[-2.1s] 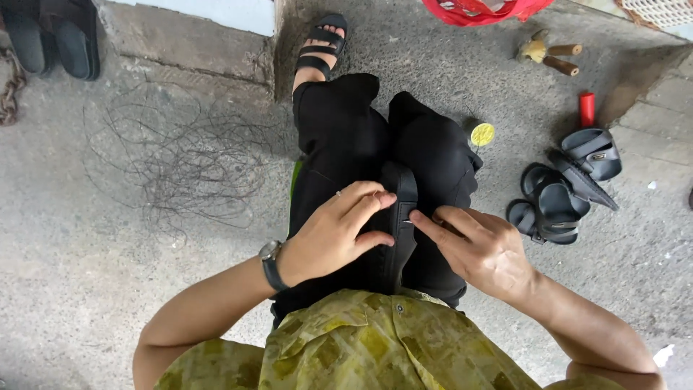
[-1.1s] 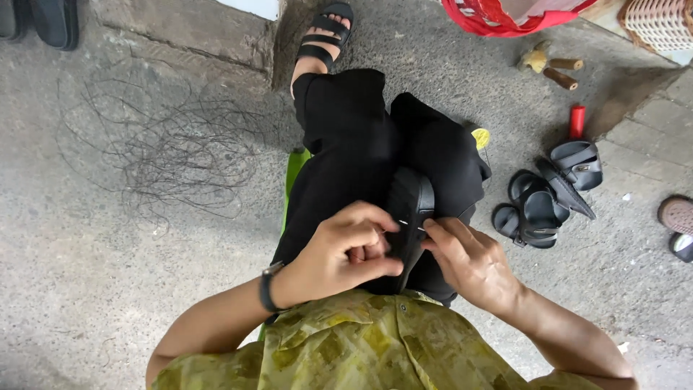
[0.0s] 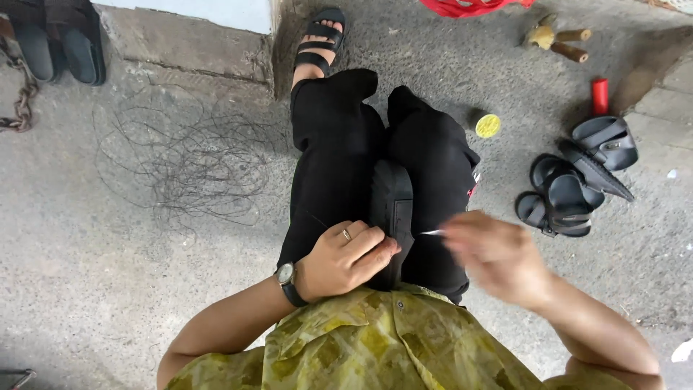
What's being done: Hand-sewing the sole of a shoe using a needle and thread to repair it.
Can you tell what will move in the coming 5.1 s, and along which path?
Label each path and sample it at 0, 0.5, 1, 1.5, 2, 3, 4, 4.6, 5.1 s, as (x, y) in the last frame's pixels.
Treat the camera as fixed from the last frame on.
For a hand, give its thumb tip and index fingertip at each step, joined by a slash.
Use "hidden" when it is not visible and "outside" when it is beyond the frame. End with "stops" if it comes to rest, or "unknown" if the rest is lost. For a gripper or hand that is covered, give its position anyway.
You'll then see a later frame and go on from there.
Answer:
wooden-handled sewing awl: (450, 233) (438, 236) (545, 237) (437, 240) (437, 216) (420, 216) (560, 221) (434, 222) (454, 223)
black sewing thread: (323, 223) (381, 213) (441, 203) (376, 191) (369, 204) (357, 227) (433, 219) (314, 219) (309, 216)
left hand: (394, 246)/(387, 250) (392, 250)/(385, 250) (393, 252)/(376, 231) (360, 133)/(370, 176) (386, 229)/(386, 180) (370, 249)/(369, 247) (394, 244)/(393, 243) (395, 243)/(387, 250) (398, 240)/(392, 237)
right hand: (473, 243)/(454, 231) (460, 241)/(441, 234) (542, 241)/(540, 212) (419, 238)/(412, 231) (438, 216)/(410, 209) (414, 221)/(405, 206) (545, 219)/(521, 204) (439, 231)/(428, 223) (464, 228)/(454, 220)

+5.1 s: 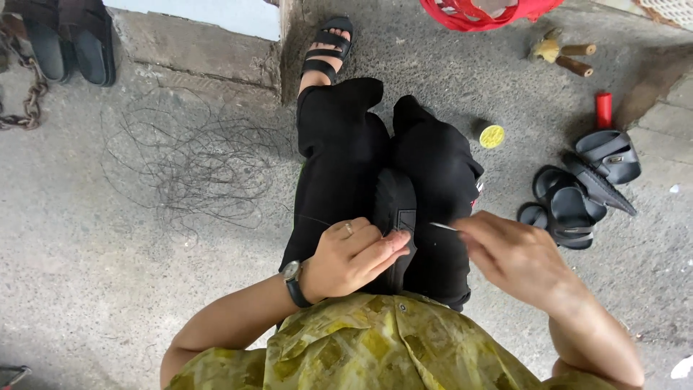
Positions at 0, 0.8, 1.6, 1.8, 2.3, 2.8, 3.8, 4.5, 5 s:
wooden-handled sewing awl: (459, 231) (449, 230) (441, 251) (539, 220) (462, 254) (447, 215) (429, 216) (467, 218) (492, 255)
black sewing thread: (316, 220) (324, 215) (324, 220) (412, 230) (374, 194) (368, 185) hidden (402, 196) (394, 197)
left hand: (403, 246)/(398, 243) (418, 243)/(404, 243) (399, 245)/(387, 256) (398, 244)/(394, 244) (359, 197)/(393, 209) (313, 106)/(316, 101) (390, 232)/(368, 214) (408, 230)/(402, 211) (404, 249)/(394, 248)
right hand: (469, 236)/(459, 229) (454, 231)/(444, 226) (457, 242)/(437, 243) (546, 214)/(520, 202) (436, 251)/(426, 238) (448, 217)/(420, 206) (425, 224)/(414, 208) (478, 227)/(435, 212) (480, 244)/(472, 247)

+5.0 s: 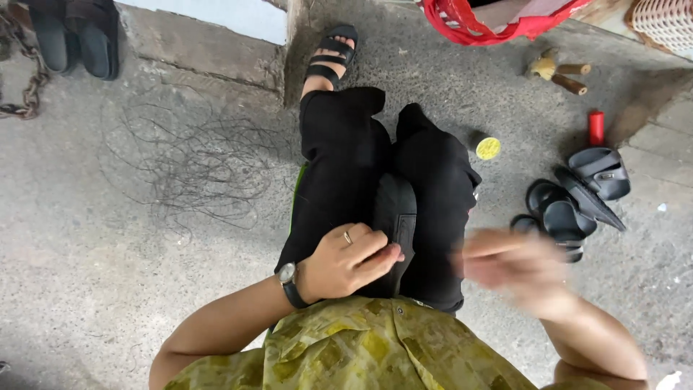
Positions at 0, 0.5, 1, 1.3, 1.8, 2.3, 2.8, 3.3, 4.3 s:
black sandal with thick sole: (395, 232) (385, 233) (385, 233) (381, 237) (378, 231) (379, 233) (375, 231) (379, 238) (388, 238)
wooden-handled sewing awl: (487, 260) (453, 250) (439, 216) (437, 214) (436, 215) (442, 222) (424, 218) (422, 221) (439, 230)
black sewing thread: (394, 201) (385, 201) (367, 196) (375, 189) (378, 189) (379, 189) hidden hidden hidden
left hand: (403, 252)/(392, 251) (381, 214)/(393, 232) (325, 143)/(334, 125) (389, 234)/(383, 199) (392, 232)/(384, 198) (393, 234)/(386, 200) (391, 230)/(378, 202) (383, 232)/(376, 204) (399, 240)/(382, 197)
right hand: (476, 249)/(468, 251) (434, 242)/(422, 236) (447, 219)/(413, 208) (446, 221)/(411, 209) (450, 218)/(411, 207) (447, 217)/(416, 210) (419, 215)/(405, 210) (418, 221)/(403, 209) (429, 242)/(425, 200)

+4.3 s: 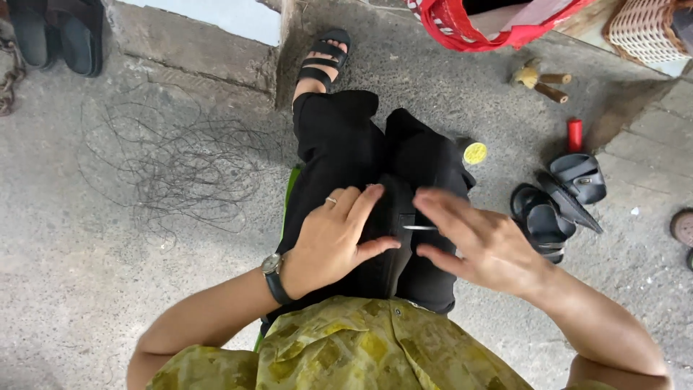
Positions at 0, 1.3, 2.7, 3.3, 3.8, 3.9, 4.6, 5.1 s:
wooden-handled sewing awl: (437, 229) (442, 227) (434, 227) (420, 227) (502, 237) (468, 248) (429, 223) (424, 287)
black sewing thread: hidden (383, 193) (375, 198) (359, 220) (423, 226) (431, 229) (367, 218) (378, 226)
left hand: (398, 240)/(381, 197) (394, 240)/(389, 202) (390, 239)/(386, 205) (362, 246)/(371, 246) (399, 240)/(394, 218) (401, 244)/(401, 217) (388, 248)/(387, 221) (341, 241)/(365, 265)
right hand: (427, 241)/(425, 199) (447, 224)/(408, 218) (433, 234)/(403, 220) (409, 233)/(407, 215) (511, 240)/(461, 221) (478, 257)/(437, 240) (421, 217)/(421, 216) (422, 287)/(416, 294)

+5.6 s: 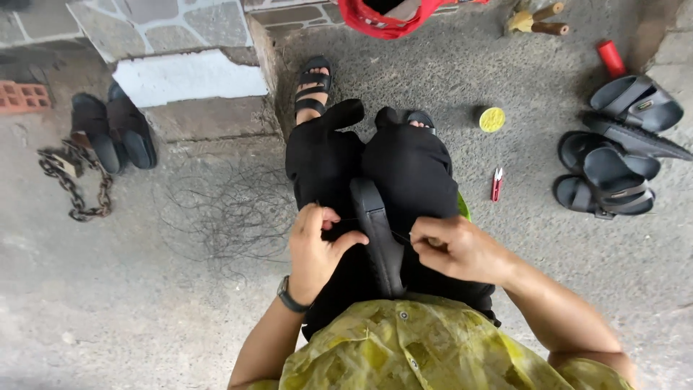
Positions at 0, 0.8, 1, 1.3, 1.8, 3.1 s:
black sandal with thick sole: (378, 236) (394, 230) (390, 243) (390, 243) (378, 248) (376, 258)
wooden-handled sewing awl: (433, 243) hidden hidden hidden hidden (363, 250)
red thread snips: (497, 184) (491, 177) (491, 176) (493, 167) (398, 213) hidden
black sewing thread: (346, 220) hidden hidden hidden (368, 228) (319, 247)
left hand: (367, 235)/(335, 218) (405, 205)/(405, 204) (424, 211)/(415, 184) (387, 211)/(388, 215) (371, 228)/(367, 228) (331, 253)/(332, 253)
right hand: (423, 246)/(411, 247) (487, 188)/(499, 185) (488, 186)/(495, 185) (500, 179)/(500, 167) (385, 230)/(387, 211) (358, 240)/(376, 245)

